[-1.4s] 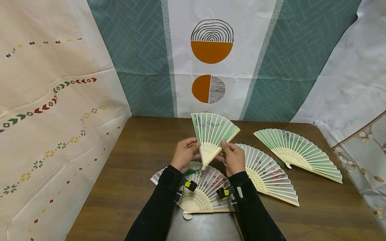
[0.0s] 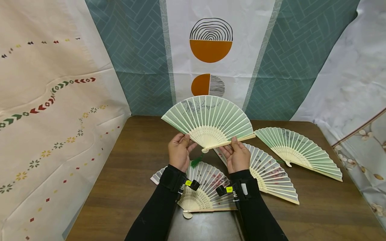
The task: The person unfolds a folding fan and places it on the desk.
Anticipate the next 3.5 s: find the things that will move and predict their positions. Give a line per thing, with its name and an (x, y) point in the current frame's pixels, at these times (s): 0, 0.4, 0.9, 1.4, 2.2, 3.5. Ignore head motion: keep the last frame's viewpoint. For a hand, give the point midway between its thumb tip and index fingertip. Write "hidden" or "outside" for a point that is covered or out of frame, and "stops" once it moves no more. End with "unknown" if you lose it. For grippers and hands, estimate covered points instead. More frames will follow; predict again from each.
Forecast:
light green folding fan: (208, 123) (209, 120) (209, 121) (191, 120) (155, 137) (155, 140)
left hand: (188, 135) (187, 136) (186, 138) (170, 138) (136, 153) (135, 161)
right hand: (230, 137) (234, 137) (234, 138) (218, 131) (178, 133) (189, 133)

